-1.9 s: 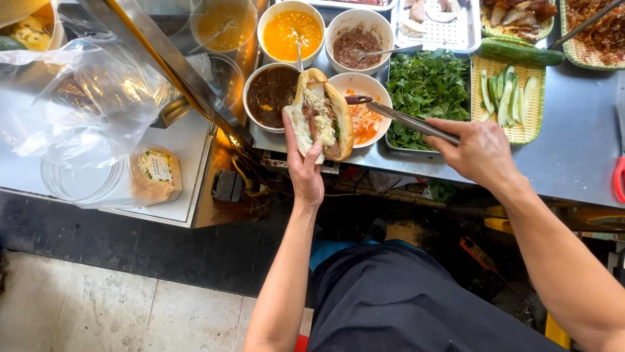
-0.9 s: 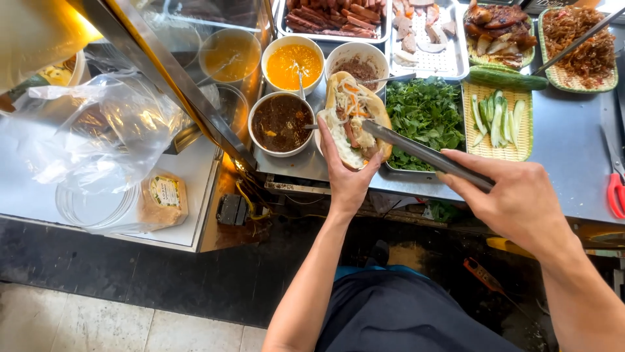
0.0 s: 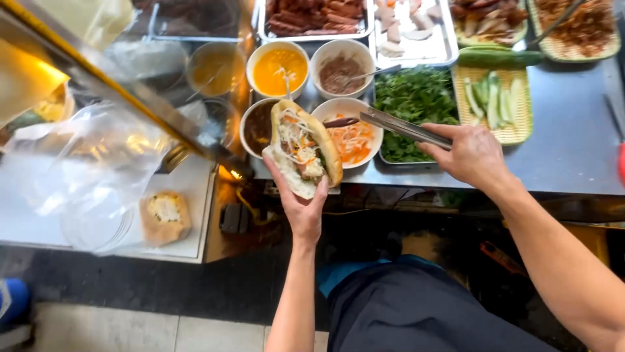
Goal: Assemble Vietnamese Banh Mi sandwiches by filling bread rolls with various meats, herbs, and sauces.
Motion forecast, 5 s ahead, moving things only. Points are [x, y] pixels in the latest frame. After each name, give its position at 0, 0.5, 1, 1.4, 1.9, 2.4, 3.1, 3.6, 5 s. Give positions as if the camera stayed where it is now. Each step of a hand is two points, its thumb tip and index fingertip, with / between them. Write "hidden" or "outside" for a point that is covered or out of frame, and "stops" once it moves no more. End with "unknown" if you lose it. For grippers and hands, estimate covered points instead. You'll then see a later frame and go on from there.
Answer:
metal tongs: [405, 128] [393, 137] [417, 125] [397, 141] [399, 63] [388, 100] [372, 146] [425, 128] [420, 132]
banh mi with meat and pickled vegetables: [304, 147] [307, 152] [309, 136] [317, 128] [399, 125] [355, 130] [348, 131] [309, 159] [248, 161]
sauce ladle with dark handle: [334, 123] [334, 123] [334, 123] [334, 123] [334, 123] [334, 123] [334, 123] [334, 123] [305, 88]
left hand: [334, 180]/[267, 155] [329, 179]/[272, 154] [318, 172]/[279, 138] [319, 169]/[284, 129] [385, 162]/[358, 124] [327, 128]/[335, 115] [313, 133]/[325, 122] [300, 185]/[299, 155] [244, 194]/[240, 158]
right hand: [423, 150]/[422, 127] [412, 154]/[408, 136] [437, 149]/[435, 121] [418, 173]/[416, 139] [421, 106]/[414, 100] [402, 128]/[408, 100] [391, 171]/[388, 146] [429, 149]/[443, 136] [356, 67]/[354, 70]

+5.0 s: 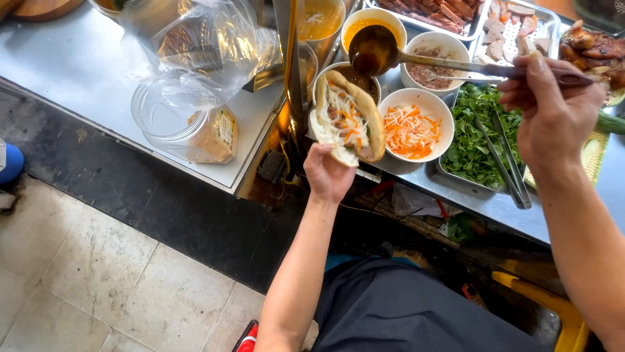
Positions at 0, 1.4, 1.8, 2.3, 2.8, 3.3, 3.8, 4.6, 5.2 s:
banh mi with meat and pickled vegetables: [347, 117] [341, 157] [411, 150] outside outside outside outside hidden hidden
sauce ladle with dark handle: [459, 65] [374, 119] [367, 129] stops
left hand: [333, 149]/[337, 112] [295, 162]/[335, 148] [380, 151]/[409, 146] outside outside outside outside outside outside
right hand: [529, 63]/[520, 66] [388, 144]/[393, 133] [480, 149]/[450, 142] outside outside outside outside outside outside

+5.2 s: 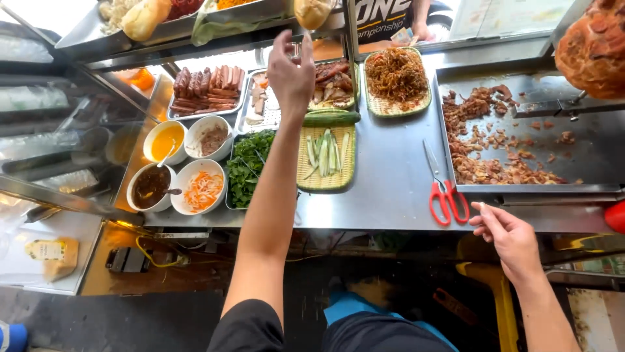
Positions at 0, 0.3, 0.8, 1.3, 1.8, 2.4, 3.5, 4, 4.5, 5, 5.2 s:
metal tongs: [256, 168] [256, 168] [256, 168] [256, 168] [256, 168] [256, 168] [256, 168] [256, 168] [256, 168] [242, 180] [240, 179]
bread roll with chili sauce: [312, 12] [284, 35] [234, 75] [289, 158] [314, 168] [266, 178] [211, 193] [186, 196] [169, 190] [165, 187] [163, 183]
blue banknote: [402, 37] [402, 37] [402, 37] [402, 37] [402, 37] [397, 67] [358, 150] stops
left hand: [307, 41]/[291, 33] outside [222, 89]/[223, 79] [284, 181]/[279, 153] [317, 193]/[305, 160] [290, 210]/[251, 179] [202, 215]/[193, 186] [183, 221]/[184, 202] [188, 214]/[156, 191] [181, 208]/[156, 188] [182, 205]/[153, 184]
right hand: [485, 211]/[474, 206] [428, 196]/[421, 191] [311, 150]/[311, 138] [288, 173]/[306, 121] [331, 174]/[348, 134] [388, 63]/[390, 65] [218, 193]/[219, 172] [189, 202]/[192, 171] [258, 193]/[265, 170] [250, 192]/[254, 177] [247, 190]/[248, 178]

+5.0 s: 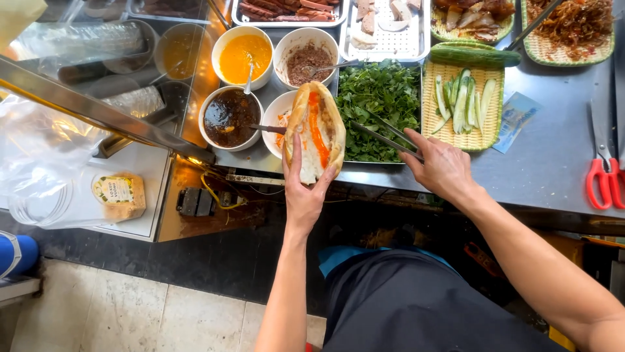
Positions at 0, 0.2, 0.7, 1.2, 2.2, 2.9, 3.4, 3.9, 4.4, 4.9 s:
metal tongs: [389, 135] [399, 134] [434, 117] [409, 141] [411, 128] [456, 115] [500, 142] outside outside outside
bread roll with chili sauce: [314, 132] [318, 125] [344, 110] [366, 99] [369, 106] [376, 114] [448, 113] [558, 119] [553, 110] [553, 110]
left hand: [339, 167]/[297, 131] [343, 163]/[296, 125] [369, 144]/[319, 103] [392, 139]/[336, 99] [375, 130]/[348, 104] [402, 152]/[361, 103] [479, 155]/[443, 99] [613, 152]/[603, 98] outside outside
right hand: [404, 154]/[405, 132] [411, 153]/[407, 135] [444, 141]/[445, 116] [428, 166]/[430, 137] [429, 155]/[428, 126] [459, 134]/[461, 120] [499, 179]/[517, 157] outside outside outside

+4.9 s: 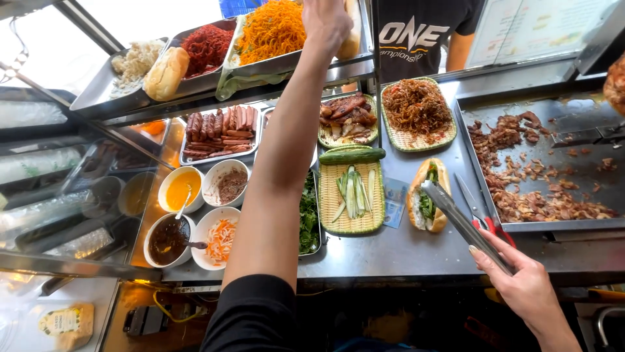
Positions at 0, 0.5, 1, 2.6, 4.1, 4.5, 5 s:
metal tongs: [469, 230] [364, 226] [353, 228] hidden [259, 252] [245, 287] [241, 265]
bread roll with chili sauce: [349, 29] [289, 224] [336, 244] [241, 268] [227, 252] [237, 241] [251, 249]
left hand: [345, 15]/[341, 7] [283, 254]/[276, 246] [316, 274]/[311, 261] [238, 308]/[216, 276] [227, 275]/[195, 258] [251, 267]/[203, 253] [263, 282]/[212, 262]
right hand: [477, 259]/[477, 237] [374, 246]/[381, 237] [326, 262]/[345, 217] [293, 195]/[297, 173] [273, 268]/[275, 247] [263, 304]/[262, 278] [261, 282]/[259, 263]

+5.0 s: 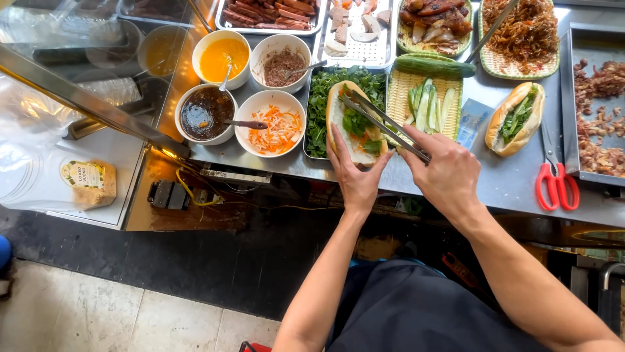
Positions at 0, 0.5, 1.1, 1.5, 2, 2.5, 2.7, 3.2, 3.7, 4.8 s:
metal tongs: [386, 125] [412, 140] [450, 127] [457, 129] [486, 150] outside outside [590, 139] [396, 74] [391, 137]
bread roll with chili sauce: [355, 124] [353, 114] [360, 114] [359, 122] [430, 125] [572, 140] [575, 130] [567, 134] stops
bread roll with chili sauce: outside outside outside outside outside outside outside outside outside [342, 121]
left hand: [393, 153]/[333, 121] [393, 141]/[329, 113] [394, 139]/[338, 109] [388, 146]/[341, 113] [454, 161]/[419, 110] [598, 176]/[589, 120] [604, 166]/[621, 117] outside outside [328, 144]/[344, 135]
right hand: [400, 151]/[402, 129] [431, 170]/[434, 146] [458, 153]/[466, 132] [459, 152]/[467, 135] [485, 183]/[498, 158] outside outside [588, 172]/[598, 156] [411, 109]/[400, 100] [414, 152]/[410, 142]

